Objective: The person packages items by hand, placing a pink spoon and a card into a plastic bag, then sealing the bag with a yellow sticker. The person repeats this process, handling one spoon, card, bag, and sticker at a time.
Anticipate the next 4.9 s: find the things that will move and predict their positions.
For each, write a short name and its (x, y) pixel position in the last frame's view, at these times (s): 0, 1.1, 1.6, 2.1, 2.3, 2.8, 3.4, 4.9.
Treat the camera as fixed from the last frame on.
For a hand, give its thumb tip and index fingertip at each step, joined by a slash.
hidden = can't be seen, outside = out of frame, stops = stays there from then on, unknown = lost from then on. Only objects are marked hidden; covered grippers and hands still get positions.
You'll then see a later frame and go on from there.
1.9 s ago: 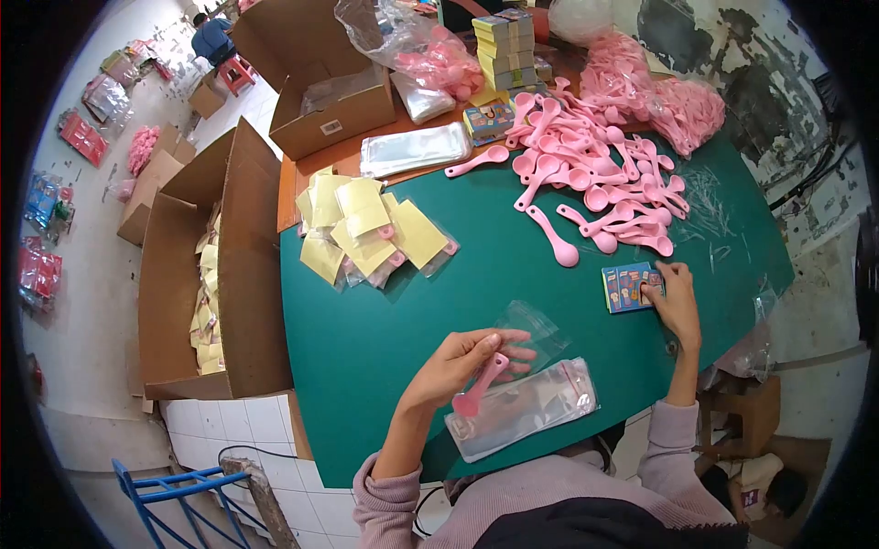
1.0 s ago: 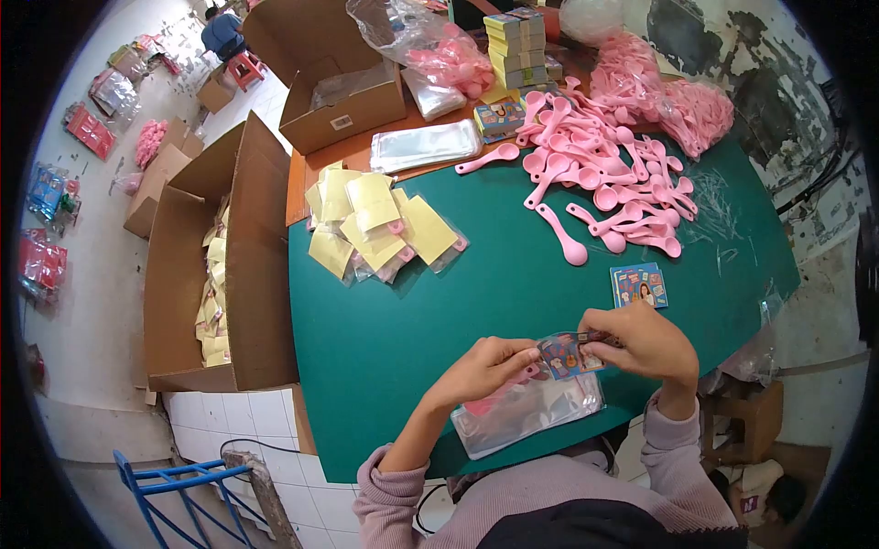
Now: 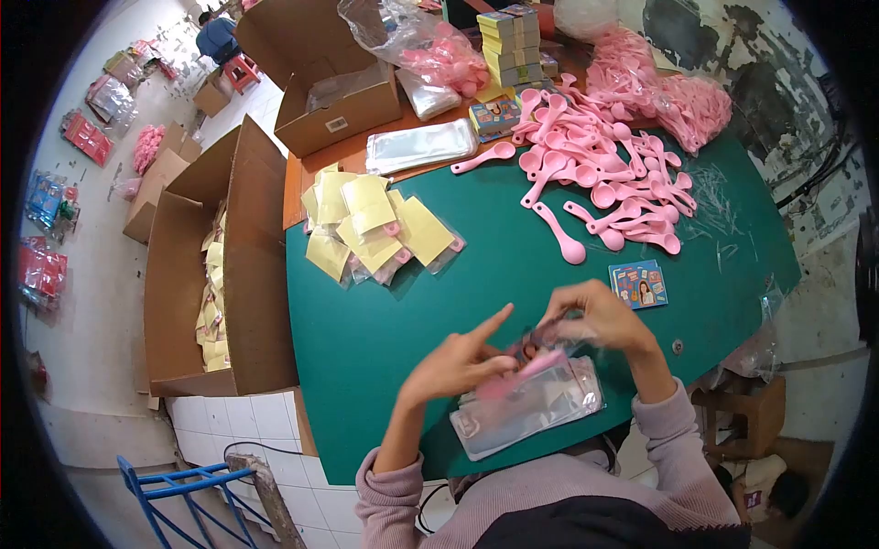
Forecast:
pink plastic spoon: (522, 373) (523, 282) (520, 303) (516, 305) (523, 301) (523, 307) (525, 307) (388, 210)
picture card with yellow back: (529, 350) (496, 251) (498, 271) (495, 268) (499, 266) (501, 272) (497, 272) (397, 185)
clear plastic bag: (526, 361) (504, 270) (502, 285) (503, 293) (508, 292) (504, 280) (500, 280) (393, 191)
pink plastic spoon: (559, 233) (559, 233) (559, 233) (559, 233) (559, 233) (559, 233) (559, 233) (573, 314)
left hand: (512, 361)/(505, 309) (488, 325)/(484, 302) (495, 325)/(479, 291) (494, 325)/(505, 319) (496, 322)/(509, 314) (501, 329)/(496, 319) (494, 321)/(483, 314) (517, 346)/(510, 334)
right hand: (547, 337)/(549, 325) (517, 343)/(513, 328) (508, 360)/(508, 348) (674, 232)/(672, 202) (544, 336)/(539, 302) (535, 316)/(540, 310) (533, 300)/(537, 293) (594, 303)/(600, 286)

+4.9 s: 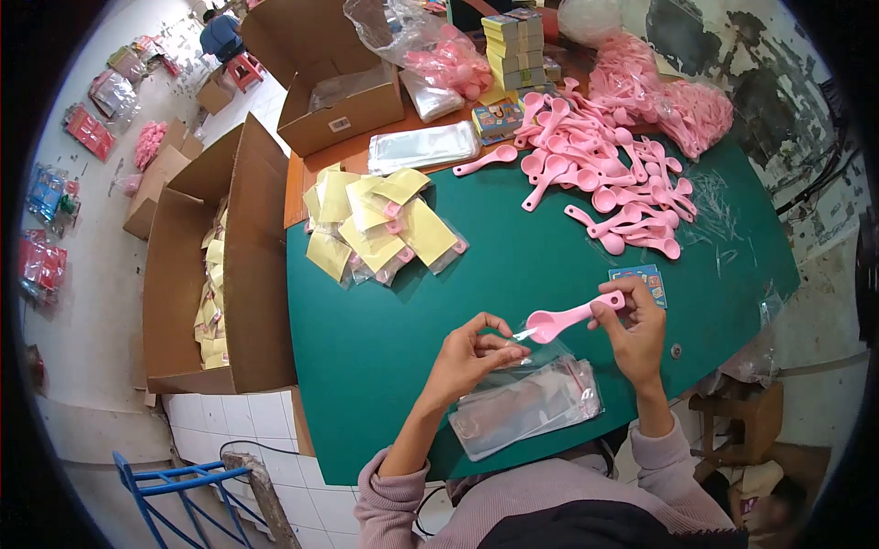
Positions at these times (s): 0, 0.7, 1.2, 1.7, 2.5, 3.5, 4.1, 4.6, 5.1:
pink plastic spoon: (573, 317) (516, 344) (468, 357) (479, 363) (508, 364) (529, 276) (529, 279) (521, 296) (522, 298)
picture card with yellow back: (640, 281) (640, 281) (635, 290) (589, 279) (527, 333) (500, 246) (501, 248) (500, 258) (504, 262)
clear plastic bag: (519, 360) (503, 349) (489, 322) (508, 336) (513, 350) (508, 265) (507, 266) (505, 274) (508, 282)
left hand: (517, 349)/(509, 336) (504, 330)/(516, 342) (476, 295)/(493, 309) (508, 312)/(517, 323) (509, 352)/(499, 299) (492, 318)/(482, 293) (492, 317)/(482, 292) (493, 309)/(491, 290) (492, 312)/(503, 309)
right hand: (594, 306)/(601, 290) (546, 324)/(552, 304) (648, 290)/(658, 271) (612, 276)/(621, 268) (535, 340)/(548, 326) (522, 335)/(519, 318) (523, 336)/(521, 321) (564, 336)/(566, 326) (547, 326)/(548, 281)

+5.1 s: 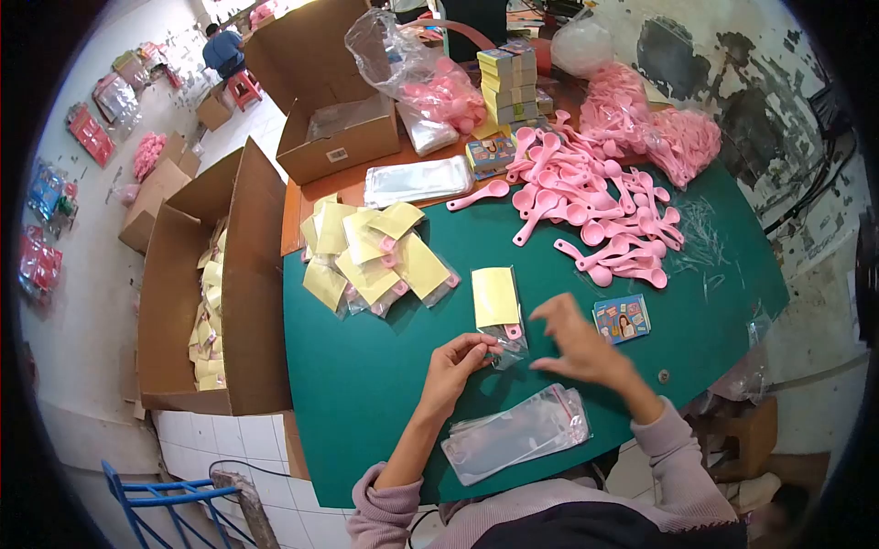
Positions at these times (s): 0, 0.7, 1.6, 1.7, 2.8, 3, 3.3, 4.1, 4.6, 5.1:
pink plastic spoon: (512, 331) (518, 340) (409, 268) stops
picture card with yellow back: (494, 296) (497, 304) (378, 246) stops
clear plastic bag: (499, 316) (499, 312) (382, 252) stops
pink plastic spoon: hidden hidden hidden hidden (476, 172) (475, 230) (525, 280) (524, 369) (464, 404) (472, 407)
picture card with yellow back: (622, 318) (622, 318) (622, 318) (622, 318) (622, 318) (622, 318) (622, 318) (622, 318) (617, 327) (606, 334)
clear plastic bag: hidden hidden hidden hidden hidden (515, 428) (492, 398) (500, 393) (489, 374) (506, 379)
pink plastic spoon: (478, 195) (478, 195) (478, 195) (478, 195) (478, 195) (471, 208) (509, 235) stops
heap of pink spoons: (591, 196) (591, 196) (591, 196) (596, 197) (593, 243) stops
left hand: (483, 344)/(494, 341) (493, 351)/(485, 350) (391, 308)/(369, 279) (416, 344)/(403, 313) (504, 411)/(511, 402) (497, 409)/(501, 403) (483, 382)/(477, 373) (495, 378)/(502, 364) (470, 355)/(496, 361) (493, 363)/(509, 368)
right hand: (536, 357)/(537, 314) (522, 334)/(526, 335) (508, 179)/(516, 148) (509, 176)/(522, 148) (497, 182)/(493, 173) (492, 229)/(488, 221) (559, 293)/(541, 274) (538, 347)/(548, 334) (617, 321)/(626, 306) (634, 320)/(638, 319)

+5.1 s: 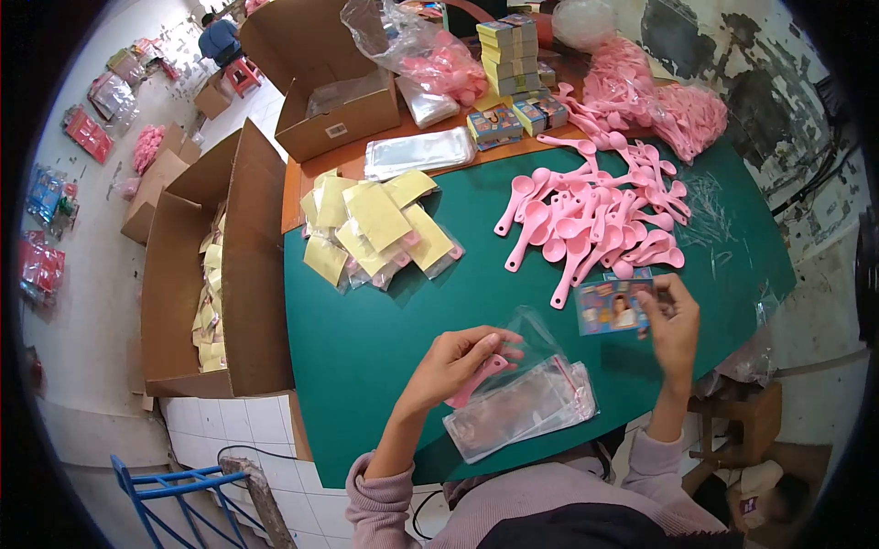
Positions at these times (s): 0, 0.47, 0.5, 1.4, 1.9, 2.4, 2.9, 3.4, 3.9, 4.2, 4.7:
pink plastic spoon: (475, 380) (487, 386) (489, 386) (500, 326) (499, 329) (499, 332) (498, 332) (506, 328) (512, 331) (510, 334) (446, 275)
picture card with yellow back: (614, 305) (539, 361) (533, 367) (498, 317) (480, 293) (476, 295) (473, 295) (479, 294) (483, 298) (480, 300) (364, 230)
clear plastic bag: (511, 351) (513, 373) (512, 376) (507, 323) (482, 310) (479, 311) (478, 318) (486, 313) (486, 305) (483, 308) (366, 239)
pile of yellow packets: (374, 233) (374, 233) (374, 233) (374, 233) (374, 233) (374, 233) (374, 233) (374, 233) (374, 233) (374, 233) (361, 219)
left hand: (496, 334)/(514, 340) (512, 348)/(523, 346) (516, 352)/(527, 346) (457, 341)/(448, 320) (464, 357)/(462, 328) (473, 353)/(478, 331) (471, 350)/(489, 352) (484, 357)/(486, 349) (484, 345)/(472, 340) (482, 351)/(477, 331) (388, 262)/(355, 226)
right hand: (642, 291)/(646, 291) (552, 352)/(561, 336) (546, 357)/(555, 340) (531, 333)/(543, 326) (488, 376)/(490, 358) (492, 379)/(497, 368) (695, 230)/(708, 205) (520, 348)/(521, 334) (518, 328)/(527, 327) (516, 332)/(512, 309) (407, 275)/(395, 228)

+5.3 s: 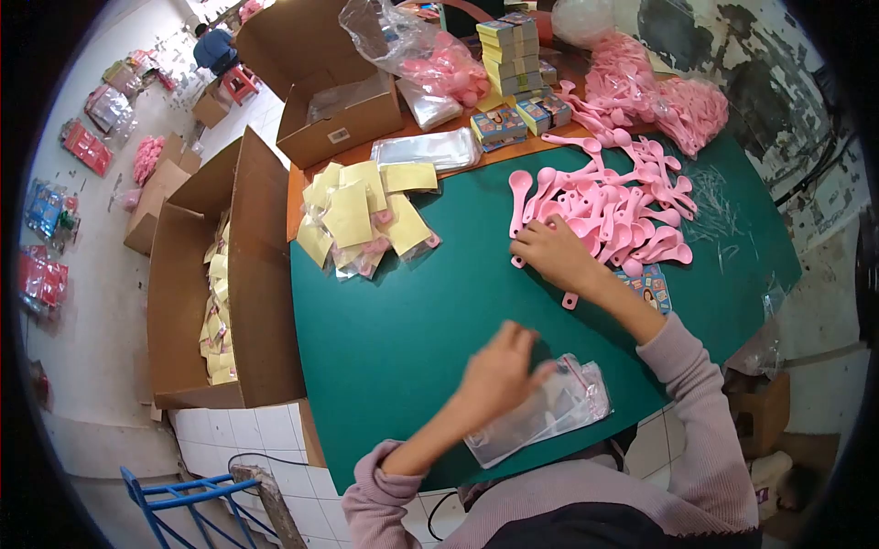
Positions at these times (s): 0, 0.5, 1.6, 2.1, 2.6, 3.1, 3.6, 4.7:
pink plastic spoon: (526, 248) (589, 347) (553, 362) (516, 384) (501, 388) (502, 393) (502, 395) (510, 369)
picture card with yellow back: (648, 287) (648, 287) (648, 287) (648, 287) (651, 293) (576, 354) (572, 352) (516, 352)
clear plastic bag: hidden (539, 411) (530, 388) (524, 368) (536, 354) (531, 365) (533, 370) (519, 359)
left hand: (542, 363)/(533, 338) (535, 368)/(529, 360) (532, 369)/(530, 346) (521, 345)/(541, 352) (521, 337)/(539, 344) (525, 346)/(535, 354) (527, 349)/(534, 354) (486, 378)/(484, 331)
right hand: (526, 259)/(517, 250) (602, 319)/(600, 301) (572, 340)/(578, 323) (574, 380)/(546, 349) (670, 285)/(678, 274) (605, 334)/(605, 327) (596, 334)/(598, 324) (541, 358)/(555, 348)

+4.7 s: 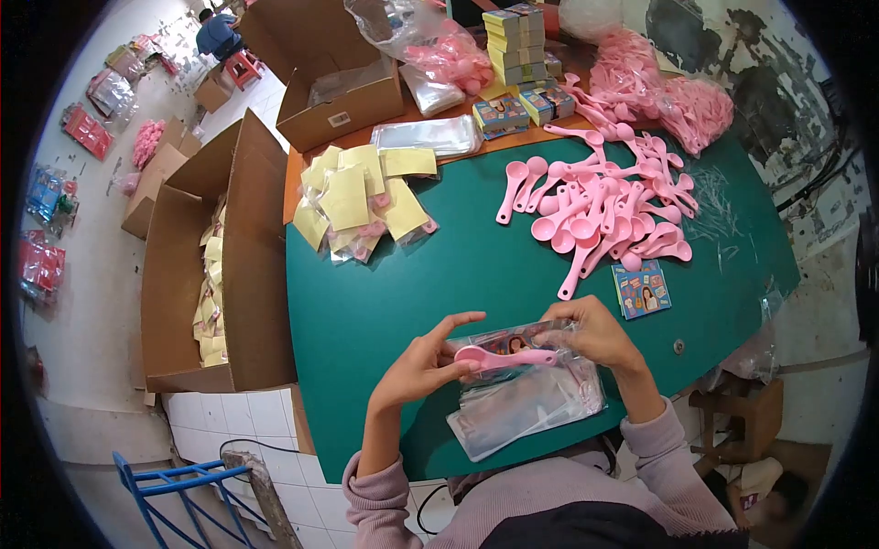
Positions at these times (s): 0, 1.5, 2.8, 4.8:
pink plastic spoon: (504, 358) hidden (497, 321) (508, 326)
picture card with yellow back: (511, 342) (479, 276) (476, 281) (484, 290)
clear plastic bag: (514, 349) (482, 292) (482, 303) (492, 310)
left hand: (479, 367)/(478, 319) (462, 336)/(444, 305) (464, 342)/(484, 338) (473, 346)/(491, 348)
right hand: (536, 349)/(551, 339) (481, 362)/(484, 348) (545, 339)/(543, 326) (639, 254)/(644, 215)

